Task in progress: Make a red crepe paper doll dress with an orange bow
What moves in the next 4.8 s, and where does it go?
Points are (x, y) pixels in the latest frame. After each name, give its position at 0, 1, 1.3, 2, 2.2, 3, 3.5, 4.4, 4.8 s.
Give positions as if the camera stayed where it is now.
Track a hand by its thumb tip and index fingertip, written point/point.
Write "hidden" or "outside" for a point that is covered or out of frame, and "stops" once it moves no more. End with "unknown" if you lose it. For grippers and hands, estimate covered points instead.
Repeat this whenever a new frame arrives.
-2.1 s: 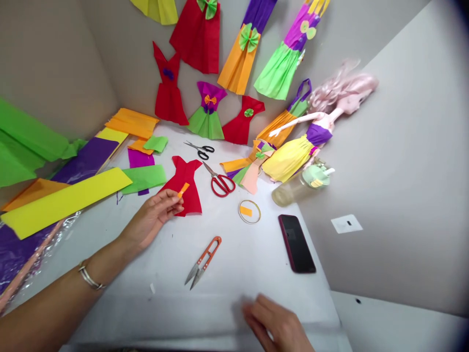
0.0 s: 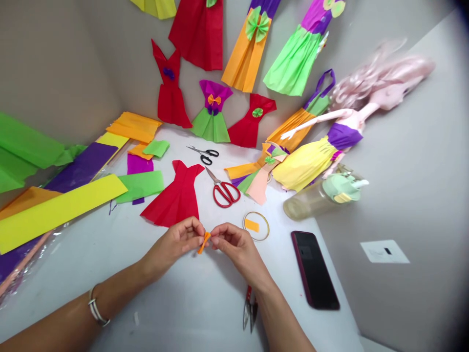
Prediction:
left hand: (207, 238)/(201, 238) (205, 240)/(202, 240) (206, 241)/(203, 242) (207, 238)/(205, 236) (207, 236)/(207, 237) (200, 229)/(198, 233) (202, 230)/(201, 235) (204, 232)/(201, 237) (204, 235)/(202, 239)

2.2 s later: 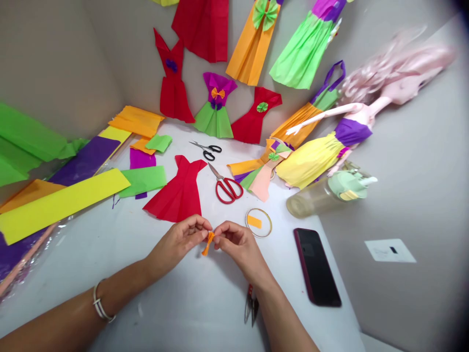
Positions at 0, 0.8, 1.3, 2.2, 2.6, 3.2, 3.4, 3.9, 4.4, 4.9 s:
orange crepe paper bow: (209, 242) (210, 230) (208, 235) (209, 236) (210, 237) (214, 230) (215, 229) (213, 227) stops
left hand: (210, 231)/(210, 233) (203, 224)/(201, 228) (205, 225)/(203, 230) (207, 228)/(204, 232) (207, 230)/(205, 234) (207, 229)/(208, 232) (208, 230)/(208, 234) (206, 228)/(209, 228) (205, 226)/(207, 227) (205, 224)/(204, 226)
right hand: (214, 238)/(215, 239) (218, 233)/(218, 234) (216, 231)/(214, 229) (219, 232)/(219, 232) (218, 236)/(217, 237) (225, 226)/(225, 228) stops

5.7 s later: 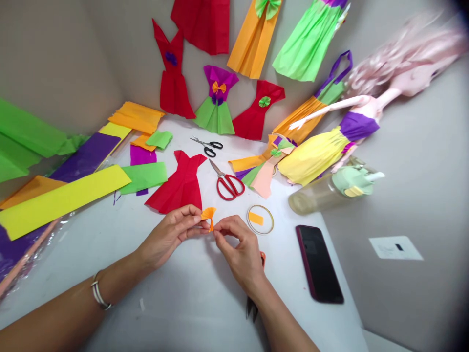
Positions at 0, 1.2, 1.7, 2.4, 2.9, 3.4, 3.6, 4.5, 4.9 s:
orange crepe paper bow: (210, 218) (210, 218) (211, 219) (212, 220) (211, 225) (210, 219) (210, 220) (212, 227) (213, 228)
left hand: (203, 216)/(204, 218) (209, 231)/(208, 231) (203, 226)/(203, 228) (207, 223)/(203, 226) (209, 228)/(204, 228) (207, 226)/(204, 227) (207, 227)/(204, 228) (206, 224)/(205, 222) (209, 226)/(206, 228)
right hand: (217, 233)/(212, 233) (216, 233)/(215, 235) (220, 231)/(217, 233) (217, 234)/(215, 236) (225, 230)/(221, 233) (216, 233)/(215, 233) (215, 232)/(215, 231) (229, 228)/(222, 229) (227, 229)/(219, 227)

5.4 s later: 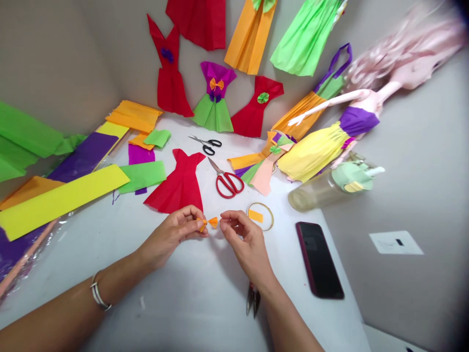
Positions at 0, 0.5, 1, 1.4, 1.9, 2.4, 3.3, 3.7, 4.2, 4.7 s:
orange crepe paper bow: (209, 224) (212, 229) (208, 234) (212, 229) (214, 225) (213, 223) (212, 218) (212, 222) stops
left hand: (205, 221)/(202, 223) (209, 225)/(207, 228) (209, 229)/(208, 231) (206, 222)/(203, 225) (208, 225)/(206, 228) (205, 221)/(203, 223) (207, 223)/(205, 226) (204, 221)/(202, 224) (206, 224)/(202, 224) (207, 222)/(209, 218)
right hand: (222, 224)/(220, 219) (217, 228)/(218, 228) (212, 235)/(211, 236) (216, 226)/(217, 229) (219, 222)/(219, 224) (217, 223)/(218, 224) (214, 225)/(214, 228) (218, 224)/(220, 228) stops

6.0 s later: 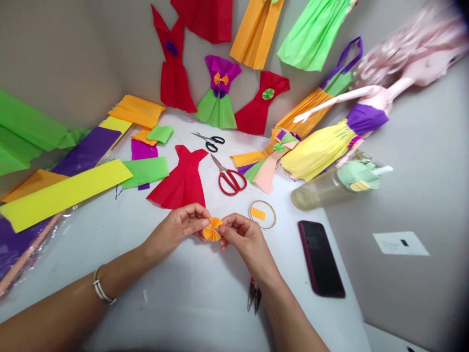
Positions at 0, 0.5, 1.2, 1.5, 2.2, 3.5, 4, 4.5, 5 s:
orange crepe paper bow: (213, 229) (207, 217) (208, 220) (207, 219) (208, 223) (210, 230) (215, 231) (217, 228) (205, 251)
orange-handled thread snips: (254, 292) (254, 292) (249, 280) (248, 249) (227, 244) (240, 267) stops
left hand: (210, 221)/(209, 221) (205, 211)/(204, 213) (204, 213)/(203, 213) (204, 211)/(202, 212) (203, 217)/(201, 217) (208, 220)/(207, 222) (211, 222)/(210, 225) (210, 221)/(210, 222) (199, 207)/(199, 214)
right hand: (217, 226)/(220, 229) (225, 221)/(225, 227) (275, 279)/(257, 276) (253, 257)/(248, 251) (233, 228)/(215, 241) (216, 235)/(218, 228) (221, 224)/(223, 224) (226, 223)/(226, 221) (211, 241)/(209, 244)

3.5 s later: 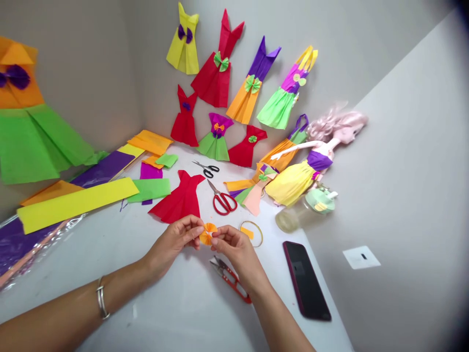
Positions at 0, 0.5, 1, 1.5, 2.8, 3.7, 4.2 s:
orange crepe paper bow: (208, 234) (211, 236) (213, 235) (200, 258) (195, 258) stops
thin tape roll: (251, 234) (251, 234) (251, 234) (251, 234) (247, 230) (210, 226) (207, 226)
small orange paper rectangle: (247, 233) (247, 233) (247, 233) (247, 233) (245, 231) (203, 233) (201, 239)
left hand: (206, 227)/(204, 230) (208, 231)/(206, 235) (207, 230)/(206, 233) (199, 217)/(197, 224) (201, 227)/(194, 234) (206, 235)/(204, 227) (198, 221)/(197, 220)
right hand: (212, 238)/(214, 236) (217, 231)/(217, 234) (220, 230)/(220, 232) (205, 252)/(203, 254) (247, 231)/(245, 234) (220, 233)/(219, 236) (206, 241)/(207, 237)

